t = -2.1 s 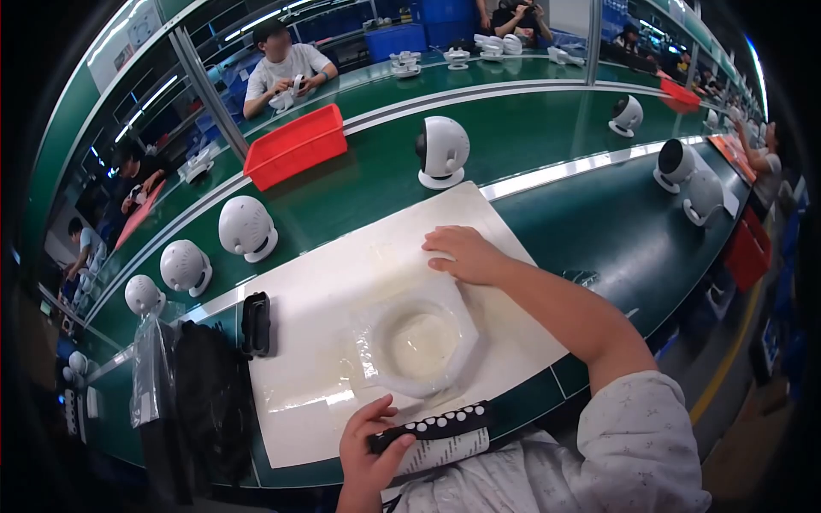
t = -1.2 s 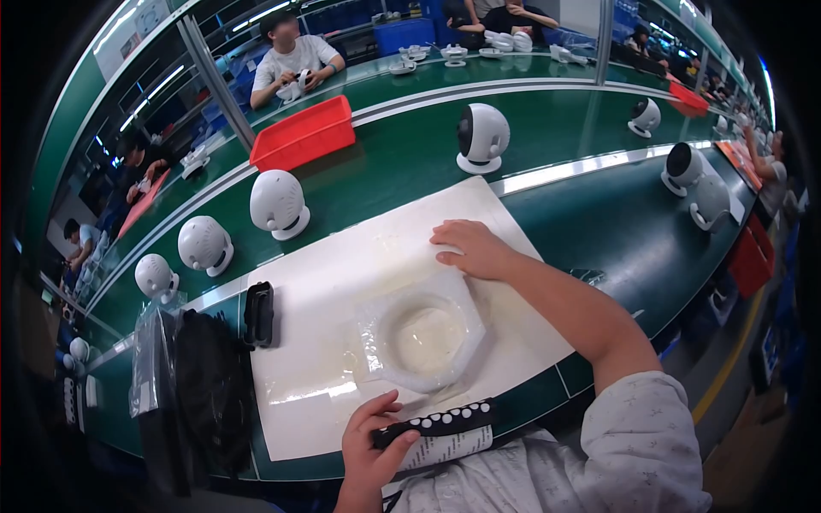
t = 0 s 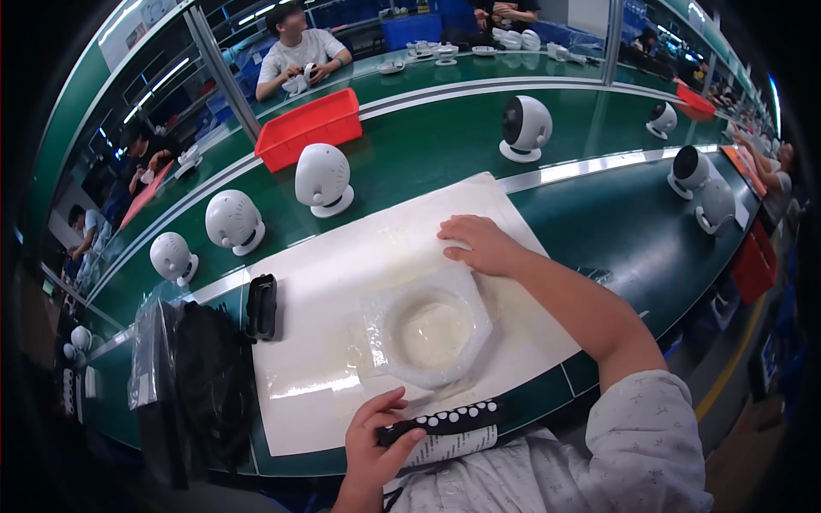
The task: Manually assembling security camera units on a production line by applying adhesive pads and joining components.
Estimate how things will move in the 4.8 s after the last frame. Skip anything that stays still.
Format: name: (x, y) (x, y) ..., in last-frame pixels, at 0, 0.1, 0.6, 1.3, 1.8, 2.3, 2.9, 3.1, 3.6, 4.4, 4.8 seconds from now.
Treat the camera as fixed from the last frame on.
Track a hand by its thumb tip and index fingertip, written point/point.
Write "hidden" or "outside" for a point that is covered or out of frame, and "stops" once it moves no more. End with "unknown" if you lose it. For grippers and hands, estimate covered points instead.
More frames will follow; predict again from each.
black adhesive pad sheet: (441, 427) (435, 428) (414, 433) (394, 434) (368, 435) (348, 441) (332, 439) (338, 441) (331, 440) (334, 439) (351, 427)
white security camera: (323, 180) (323, 180) (323, 180) (336, 174) (339, 212) (314, 350) (316, 343) stops
left hand: (425, 432)/(407, 426) (418, 434)/(400, 427) (398, 440)/(382, 431) (375, 440)/(363, 431) (354, 436)/(341, 429) (331, 443)/(322, 434) (326, 448)/(321, 438) (323, 450)/(320, 442) (335, 448)/(325, 438) (341, 448)/(334, 435) (333, 438)/(327, 424)
right hand: (449, 252)/(443, 237) (444, 256)/(438, 240) (429, 260)/(424, 244) (322, 226)/(337, 200) (346, 211)/(351, 199) (328, 308)/(333, 292) (349, 442)/(333, 415) (356, 444)/(354, 424) (352, 444)/(317, 432) (338, 442)/(301, 419) (333, 388)/(273, 299)

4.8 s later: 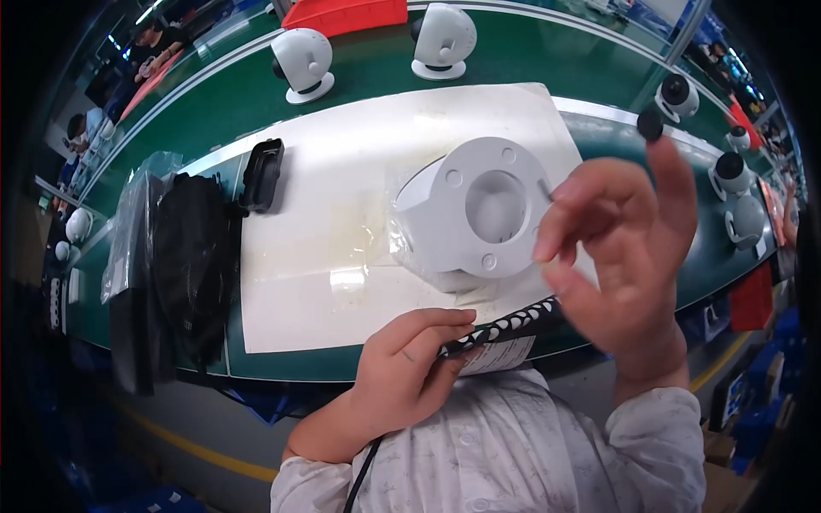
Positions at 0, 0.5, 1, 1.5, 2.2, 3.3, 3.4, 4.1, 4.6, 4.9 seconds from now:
black adhesive pad sheet: (500, 335) (497, 319) (512, 315) (504, 311) (503, 305) (505, 309) (507, 309) (498, 316) (495, 315) (490, 315)
left hand: (461, 350)/(467, 330) (467, 341)/(475, 313) (461, 330)/(467, 313) (464, 322)/(459, 300) (467, 319)/(464, 294) (469, 314)/(450, 298) (471, 315)/(452, 299) (466, 321)/(456, 299) stops
right hand: (550, 273)/(649, 111) (513, 310)/(517, 259) (547, 159)/(580, 29) (539, 170)/(536, 62) (488, 182)/(465, 86) (553, 275)/(558, 238) (559, 288)/(565, 247) (509, 263)/(513, 253) (513, 267)/(516, 261) (528, 275)/(520, 255)

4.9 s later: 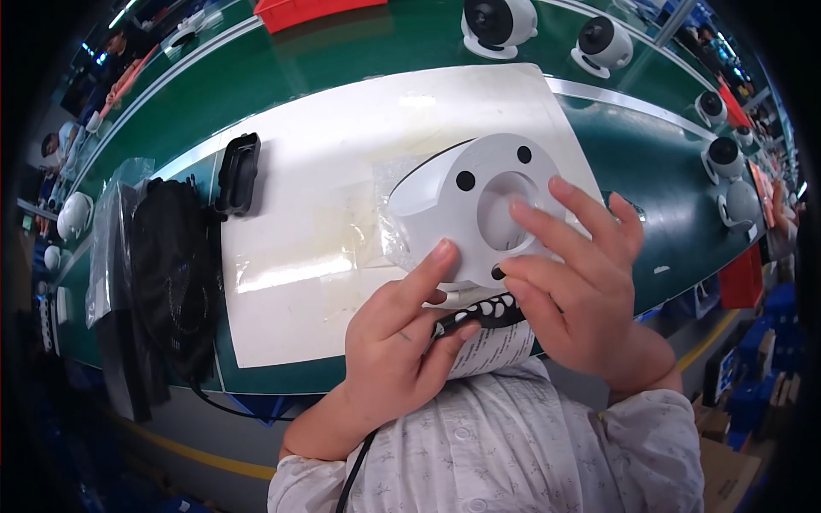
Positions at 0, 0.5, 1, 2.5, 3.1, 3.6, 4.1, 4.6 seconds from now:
black adhesive pad sheet: (490, 322) (495, 330) (453, 332) (467, 330) (469, 325) (477, 328) (493, 320) (498, 318)
white security camera: (482, 212) (487, 202) (412, 22) (555, 6) stops
white security camera: (602, 47) (602, 47) (602, 47) (482, 218) (485, 200) stops
white security camera: (499, 24) (499, 24) (499, 24) (499, 24) (597, 45) (630, 114) stops
left hand: (463, 326)/(451, 311) (447, 345)/(440, 324) (409, 333)/(392, 329) (418, 331)/(403, 323) (422, 331)/(409, 328) (430, 335)/(417, 319) (476, 320)/(465, 312) (489, 338)/(473, 324)
right hand: (531, 282)/(523, 261) (544, 174)/(529, 164) (406, 61)/(406, 60) (490, 169)/(462, 154) (569, 69)/(574, 65) (601, 154)/(604, 141) (512, 338)/(522, 292) (506, 321)/(508, 290)

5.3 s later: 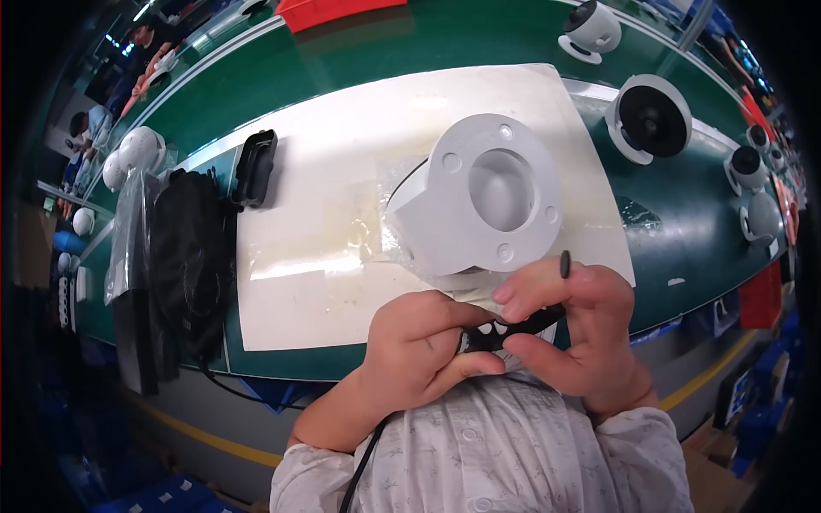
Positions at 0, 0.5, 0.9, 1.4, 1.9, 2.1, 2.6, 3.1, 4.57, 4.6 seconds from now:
black adhesive pad sheet: (500, 332) (495, 337) (492, 342) (517, 334) (513, 332) (512, 331) (511, 334) (499, 338) (487, 346) (485, 345)
white security camera: (477, 199) (477, 199) (477, 199) (478, 204) (478, 219) (482, 220) (474, 226) (468, 218) (480, 204) (479, 204)
left hand: (498, 375)/(458, 347) (495, 365)/(469, 323) (492, 369)/(451, 356) (481, 346)/(468, 327) (462, 339)/(454, 325) (462, 339)/(453, 330) (463, 338)/(453, 326) (461, 338)/(451, 326) (464, 339)/(464, 328) (464, 339)/(464, 330)
right hand: (510, 338)/(521, 291) (500, 351)/(516, 292) (505, 347)/(527, 287) (531, 138)/(552, 13) (543, 177)/(516, 80) (546, 160)/(568, 54) (485, 191)/(459, 141) (501, 258)/(470, 194) (507, 354)/(513, 344) (506, 358)/(513, 350)

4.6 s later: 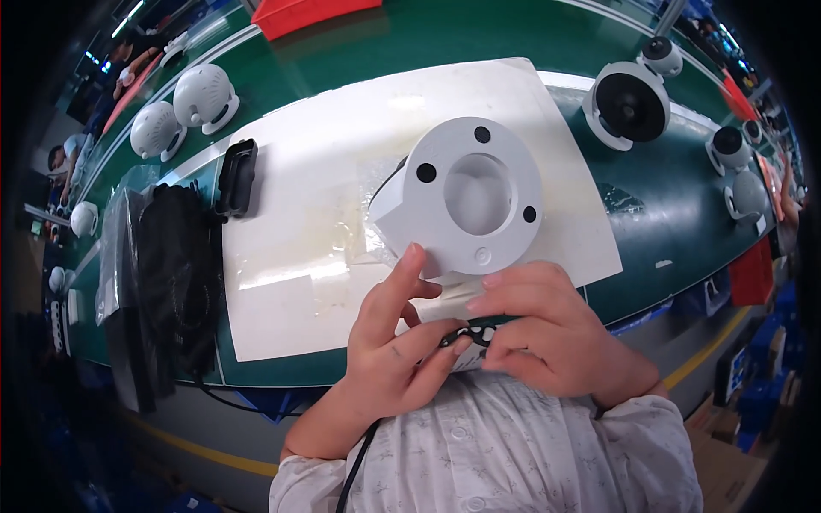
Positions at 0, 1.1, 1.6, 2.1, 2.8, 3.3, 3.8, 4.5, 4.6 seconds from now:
black adhesive pad sheet: (475, 340) (495, 341) (415, 373) (400, 349) (445, 362) (447, 351) (438, 349) stops
white security camera: (459, 199) (477, 210) (476, 10) (517, 19) stops
white security camera: (205, 97) (205, 97) (205, 97) (224, 74) (446, 182) (452, 206) stops
left hand: (453, 335)/(452, 326) (440, 345)/(434, 329) (369, 376)/(373, 360) (372, 363)/(384, 350) (386, 369)/(393, 364) (397, 356)/(406, 349) (412, 367)/(406, 346) (417, 358)/(406, 351) (418, 360)/(408, 353)
right hand: (497, 350)/(503, 342) (526, 174)/(506, 156) (442, 39)/(443, 39) (268, 118)/(276, 88) (509, 130)/(499, 137) (478, 376)/(475, 334) (469, 351)/(467, 313) (471, 349)/(464, 334) (472, 348)/(464, 329)

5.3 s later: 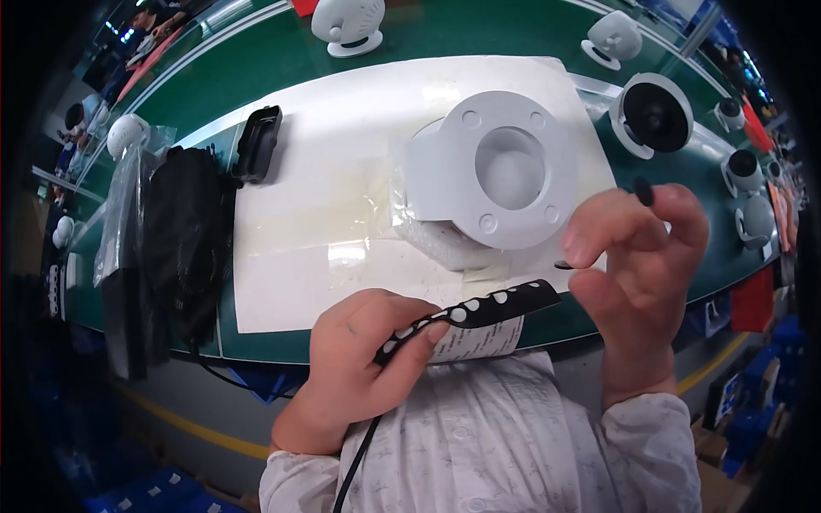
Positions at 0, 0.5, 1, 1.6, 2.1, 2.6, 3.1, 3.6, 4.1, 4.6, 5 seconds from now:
black adhesive pad sheet: (475, 314) (464, 333) (457, 330) (458, 316) (455, 302) (458, 298) (512, 299) (509, 296) (506, 299) (509, 303) (511, 304)
left hand: (438, 329)/(430, 316) (410, 350)/(414, 328) (407, 344)/(407, 323) (416, 335)/(414, 312) (404, 317)/(402, 295) (413, 309)/(408, 287) (463, 299)/(472, 278) (464, 297)/(465, 277) stops
right hand: (565, 305)/(658, 155) (536, 331)/(612, 211) (520, 333)/(567, 267) (520, 312)/(559, 280) (526, 317)/(559, 281) (515, 308)/(552, 281) (560, 116)/(570, 5) (572, 140)/(569, 21) (495, 119)/(485, 51) (527, 213)/(532, 197) (509, 221)/(513, 211)

